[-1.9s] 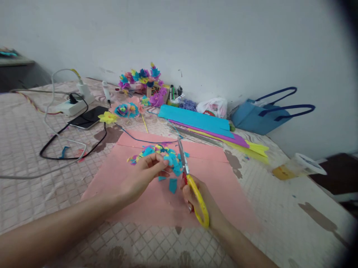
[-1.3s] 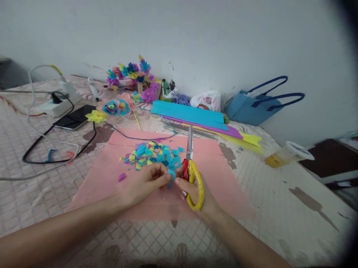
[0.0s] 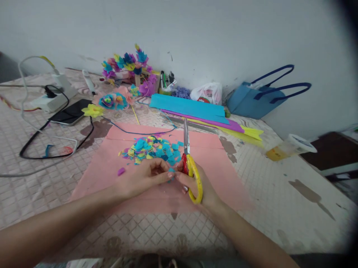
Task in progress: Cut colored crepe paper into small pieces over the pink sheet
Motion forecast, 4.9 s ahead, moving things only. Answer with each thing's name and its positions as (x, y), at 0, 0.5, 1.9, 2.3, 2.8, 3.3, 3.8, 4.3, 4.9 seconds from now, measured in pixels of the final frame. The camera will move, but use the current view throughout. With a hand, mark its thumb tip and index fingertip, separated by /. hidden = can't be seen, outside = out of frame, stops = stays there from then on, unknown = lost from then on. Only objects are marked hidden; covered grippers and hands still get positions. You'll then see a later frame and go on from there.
yellow and red handled scissors: (189, 162) (178, 173) (176, 176) (176, 176) (178, 177) (179, 178) (180, 179) (180, 179) (178, 178)
small blue crepe paper piece: (172, 171) (159, 151) (152, 145) (152, 145) (152, 145) (152, 147) (152, 149) (151, 149) (152, 145)
left hand: (175, 173)/(169, 178) (157, 148)/(154, 154) (151, 143)/(148, 149) (151, 143)/(147, 149) (152, 143)/(147, 150) (152, 144)/(147, 150) (151, 148)/(147, 151) (152, 148)/(146, 152) (152, 144)/(146, 149)
right hand: (172, 172)/(178, 170) (166, 182)/(180, 184) (167, 185)/(178, 185) (169, 184)/(180, 184) (173, 187)/(179, 185) (172, 189)/(180, 187) (168, 190)/(180, 190) (171, 189)/(184, 189) (168, 189)/(177, 189)

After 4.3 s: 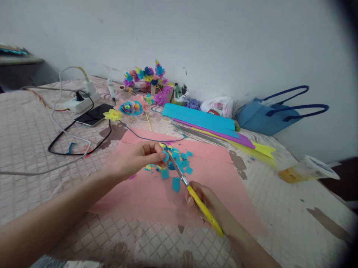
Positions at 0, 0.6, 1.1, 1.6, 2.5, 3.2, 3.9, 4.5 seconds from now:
yellow and red handled scissors: (191, 191) (189, 188) (186, 187) (185, 187) (189, 183) (193, 179) (195, 172) (192, 162)
small blue crepe paper piece: (166, 156) (168, 153) (169, 152) (168, 152) (164, 148) hidden hidden hidden
small blue crepe paper square: (165, 173) (165, 173) (165, 173) (165, 173) (165, 173) (165, 173) (167, 173) (180, 173)
left hand: (167, 156)/(161, 159) (168, 152)/(162, 156) (169, 150)/(165, 157) (168, 150)/(165, 156) (163, 145)/(159, 150) (150, 146)/(148, 147) (163, 175)/(168, 178) (170, 173)/(175, 179)
right hand: (181, 199)/(194, 201) (181, 199)/(188, 200) (173, 193)/(184, 196) (176, 192)/(185, 196) (182, 187)/(188, 196) (186, 182)/(188, 191) (189, 172)/(189, 182) (178, 171)/(183, 171)

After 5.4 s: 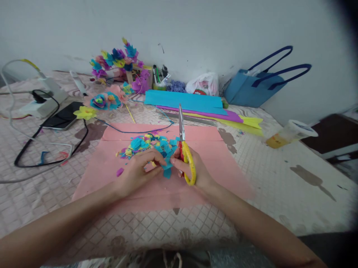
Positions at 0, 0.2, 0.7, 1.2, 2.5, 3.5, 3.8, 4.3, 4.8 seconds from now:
left hand: (162, 167)/(164, 168) (165, 164)/(163, 166) (166, 165)/(163, 163) (165, 166)/(162, 160) (167, 166)/(161, 170) (166, 163)/(161, 169) (168, 168)/(163, 173) (168, 172)/(164, 175) (170, 174)/(168, 173)
right hand: (169, 160)/(176, 157) (169, 161)/(175, 158) (166, 164)/(173, 161) stops

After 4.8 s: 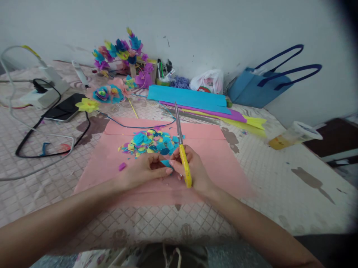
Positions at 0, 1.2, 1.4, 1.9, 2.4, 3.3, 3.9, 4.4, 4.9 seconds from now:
yellow and red handled scissors: (182, 148) (177, 155) (173, 161) (170, 165) (170, 165) (169, 165) (169, 165) (184, 151) (184, 150)
small blue crepe paper square: (166, 163) (151, 140) (146, 134) (142, 130) (143, 131) (143, 132) (143, 131) (165, 160) (167, 167)
left hand: (173, 171)/(171, 169) (155, 140)/(150, 145) (149, 133)/(145, 139) (145, 128)/(143, 136) (144, 130)/(143, 137) (145, 129)/(146, 137) (146, 129)/(145, 136) (168, 161)/(162, 164) (170, 170)/(165, 170)
right hand: (167, 162)/(174, 155) (167, 163)/(177, 166) (162, 171)/(176, 173) (162, 174)/(169, 175) (160, 174)/(167, 175) (158, 173)/(170, 175) (158, 177)/(170, 177) (170, 159)/(174, 162) (170, 165)/(175, 161)

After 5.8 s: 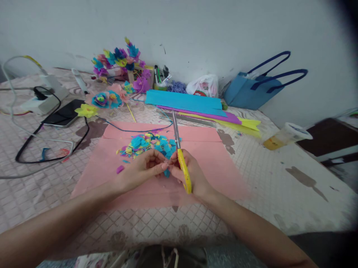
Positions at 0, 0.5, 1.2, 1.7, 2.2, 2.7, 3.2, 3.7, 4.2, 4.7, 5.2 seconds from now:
left hand: (170, 165)/(165, 164) (168, 168)/(163, 165) (160, 167)/(166, 167) (166, 166)/(164, 167) (167, 166)/(163, 162) (167, 169)/(165, 163) (168, 170)/(165, 164) (169, 168)/(164, 172) (170, 169)/(167, 175) (173, 178)/(175, 177) (169, 167)/(165, 172)
right hand: (166, 167)/(173, 160) (167, 165)/(173, 160) (170, 160)/(174, 160) (168, 167)/(172, 162) (167, 168)/(172, 162) (167, 164)/(174, 160) (165, 169)/(172, 161) (167, 165)/(174, 159) (167, 164)/(175, 160) (167, 165)/(175, 160) (170, 158)/(175, 159)

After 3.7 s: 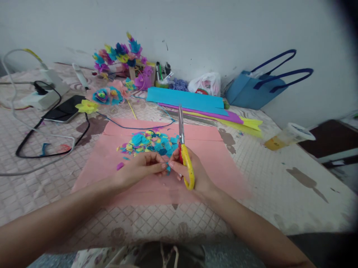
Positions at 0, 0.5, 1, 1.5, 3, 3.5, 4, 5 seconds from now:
yellow and red handled scissors: (183, 150) (184, 150) (184, 150) (186, 148) (182, 151) (177, 162) (177, 168) (178, 169)
small blue crepe paper square: (167, 164) (166, 164) (165, 166) (167, 163) (166, 165) (153, 155) (147, 147) (146, 148)
left hand: (170, 166)/(165, 170) (170, 167)/(168, 173) (174, 176)/(175, 175) (170, 165)/(165, 170) (168, 165)/(163, 168) (156, 154)/(151, 157) (148, 148)/(142, 150) (148, 147)/(141, 149)
right hand: (168, 163)/(175, 157) (168, 162)/(175, 158) (168, 162)/(175, 158) (170, 156)/(176, 157) (166, 162)/(174, 158) (169, 171)/(179, 172) (170, 178)/(174, 177) (170, 178)/(177, 177)

